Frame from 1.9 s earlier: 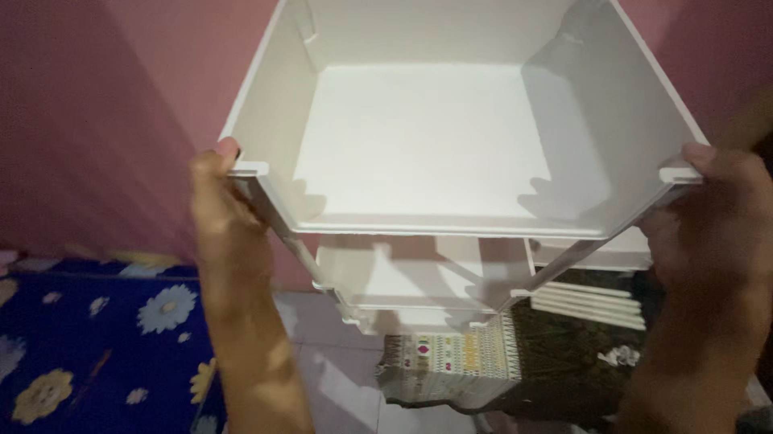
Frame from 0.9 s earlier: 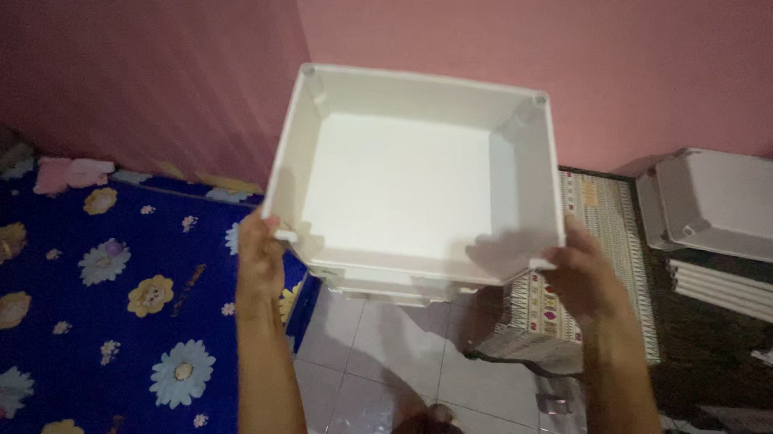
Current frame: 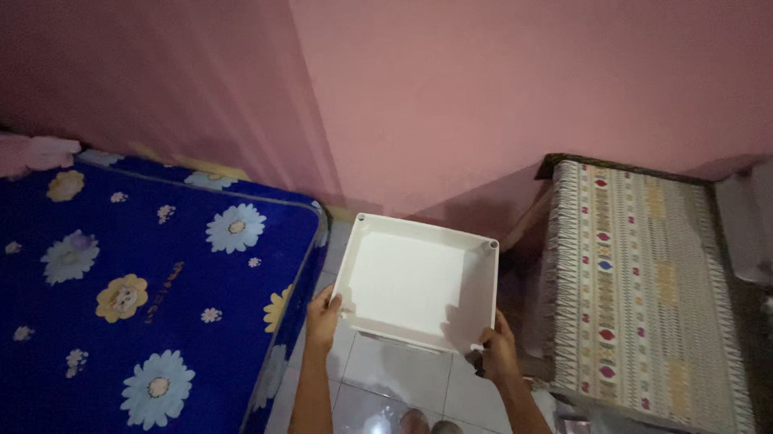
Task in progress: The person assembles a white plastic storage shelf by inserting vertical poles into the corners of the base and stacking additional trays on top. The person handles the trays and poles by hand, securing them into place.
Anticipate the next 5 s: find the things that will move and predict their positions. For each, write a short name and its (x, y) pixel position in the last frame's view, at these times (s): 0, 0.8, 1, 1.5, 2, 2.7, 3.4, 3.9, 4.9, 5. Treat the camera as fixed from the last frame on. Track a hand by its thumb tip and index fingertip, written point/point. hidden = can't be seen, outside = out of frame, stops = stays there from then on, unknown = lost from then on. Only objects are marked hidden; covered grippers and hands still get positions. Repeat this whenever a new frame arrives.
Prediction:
white plastic tiered shelf: (418, 283) (416, 281) (416, 281) (415, 285) (430, 299) stops
left hand: (340, 296)/(342, 283) (349, 290)/(351, 278) (349, 289)/(351, 278) (349, 295)/(346, 283) (426, 298)/(425, 285) (699, 372)/(700, 359) (738, 385)/(732, 372) (698, 373)/(697, 368) (699, 367)/(694, 354) (693, 366)/(691, 357)
right hand: (482, 338)/(485, 303) (468, 326)/(470, 302) (469, 328)/(471, 306) (464, 325)/(463, 324) (473, 329)/(482, 306) (701, 386)/(689, 359) (769, 403)/outside (768, 389)/(769, 362) (740, 378)/(741, 363) (722, 383)/(741, 365)

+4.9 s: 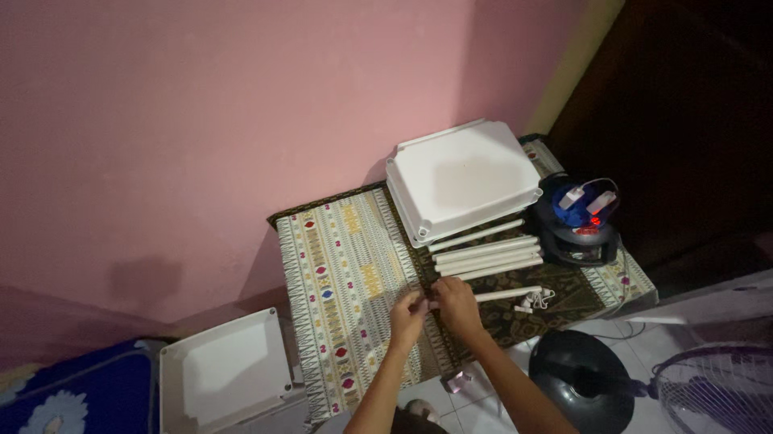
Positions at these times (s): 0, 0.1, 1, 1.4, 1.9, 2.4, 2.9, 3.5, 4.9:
white plastic pole: (486, 297) (483, 299) (362, 300) (251, 352) (268, 379) (266, 385) (271, 385) (273, 382) (265, 407)
left hand: (426, 301)/(423, 292) (424, 302)/(422, 295) (356, 296)/(354, 288) (253, 339)/(252, 330) (277, 363)/(274, 359) (278, 367)/(275, 364) (282, 370)/(278, 367) (280, 372)/(274, 374) (358, 338)/(355, 336)
right hand: (439, 297)/(436, 286) (436, 306)/(441, 286) (377, 301)/(364, 290) (255, 354)/(246, 330) (280, 371)/(279, 361) (278, 374)/(275, 364) (285, 377)/(282, 368) (281, 377)/(285, 368) (356, 351)/(355, 334)

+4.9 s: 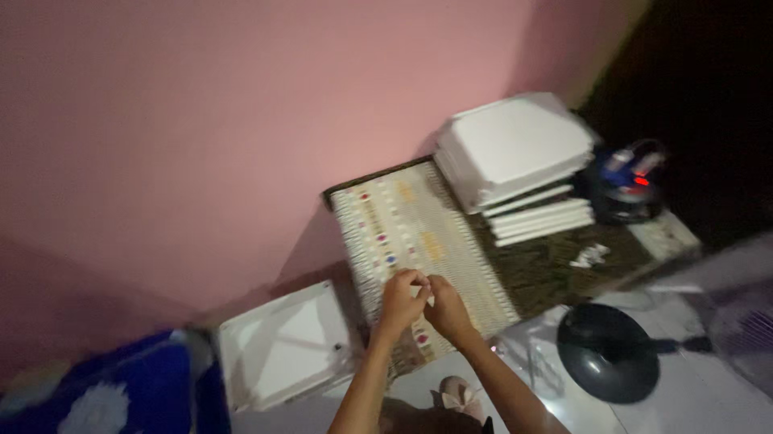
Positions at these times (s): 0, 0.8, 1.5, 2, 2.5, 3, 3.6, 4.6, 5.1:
white plastic pole: (545, 233) (545, 233) (542, 248) (472, 232) (352, 251) (226, 331) (171, 404) (174, 422) (172, 418)
left hand: (427, 285)/(424, 283) (508, 264)/(509, 247) (495, 269)/(492, 265) (472, 233)/(462, 226) (363, 246)/(352, 235) (237, 310)/(238, 303) (182, 377)/(181, 372) (182, 399)/(181, 396) (187, 398)/(188, 394)
right hand: (424, 299)/(422, 283) (531, 271)/(531, 246) (520, 262)/(517, 251) (474, 241)/(475, 232) (359, 256)/(354, 239) (258, 321)/(243, 305) (201, 384)/(191, 377) (198, 401)/(193, 396) (205, 398)/(195, 392)

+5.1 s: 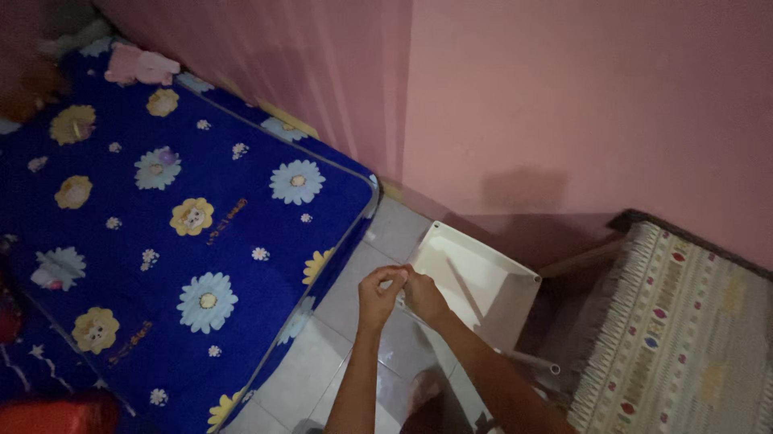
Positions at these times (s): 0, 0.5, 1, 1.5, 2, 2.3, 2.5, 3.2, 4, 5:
white plastic pole: (399, 287) (414, 290) (391, 296) stops
white plastic pole: outside outside outside outside outside outside outside outside outside (592, 297)
left hand: (403, 276)/(403, 272) (410, 275)/(409, 266) (550, 260)/(543, 250) outside outside outside outside outside outside (598, 295)/(596, 285)
right hand: (405, 284)/(401, 272) (410, 297)/(413, 274) (528, 286)/(534, 261) outside outside outside outside outside (739, 400)/(753, 398) (565, 291)/(574, 283)

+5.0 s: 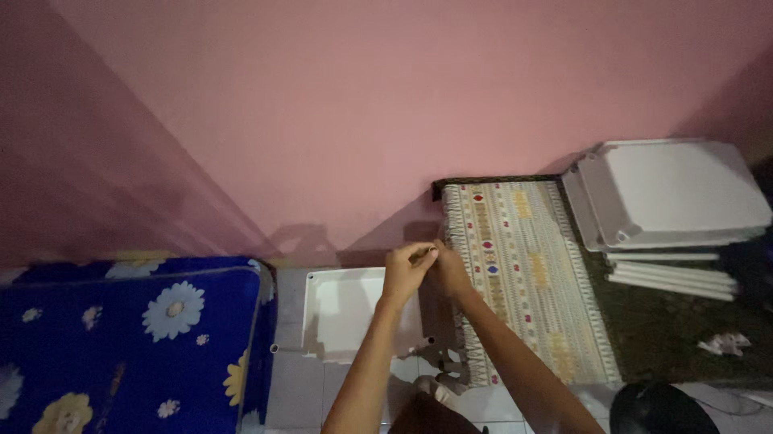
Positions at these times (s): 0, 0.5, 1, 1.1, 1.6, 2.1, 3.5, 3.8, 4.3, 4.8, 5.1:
white plastic pole: (431, 256) (417, 253) (416, 253) (416, 253) (416, 254) (413, 254) (425, 269) stops
white plastic pole: (670, 288) (670, 288) (670, 288) (670, 288) (670, 288) (670, 288) (670, 288) (670, 288) (670, 288) (670, 288) (672, 319)
left hand: (436, 251)/(433, 244) (425, 255)/(423, 252) (423, 254)/(419, 251) (424, 254)/(421, 251) (423, 256)/(420, 254) (421, 254)/(417, 258) (507, 262)/(511, 257) (585, 302)/(587, 298) (642, 326)/(646, 317) (629, 317)/(634, 305) (615, 316)/(618, 310)
right hand: (426, 259)/(429, 250) (418, 260)/(417, 252) (417, 263)/(415, 248) (417, 260)/(415, 248) (416, 264)/(417, 254) (410, 262)/(416, 255) (495, 271)/(495, 269) (555, 312)/(564, 304) (658, 334)/(664, 323) (654, 328)/(660, 309) (650, 322)/(650, 312)

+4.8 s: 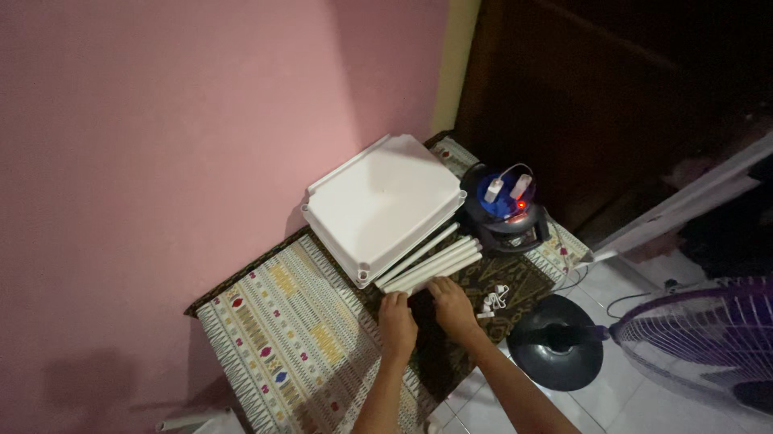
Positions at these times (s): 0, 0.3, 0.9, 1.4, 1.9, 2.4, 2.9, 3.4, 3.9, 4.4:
white plastic pole: (441, 274) (441, 286) (405, 300) (312, 328) (212, 377) outside outside outside outside outside
left hand: (410, 310)/(407, 297) (402, 314)/(401, 308) (375, 308)/(363, 302) (299, 345)/(284, 338) (179, 409)/(169, 397) outside outside outside outside outside
right hand: (436, 301)/(429, 283) (431, 297)/(426, 288) (403, 311)/(393, 301) (327, 341)/(324, 336) (204, 403)/(212, 394) outside outside outside outside outside

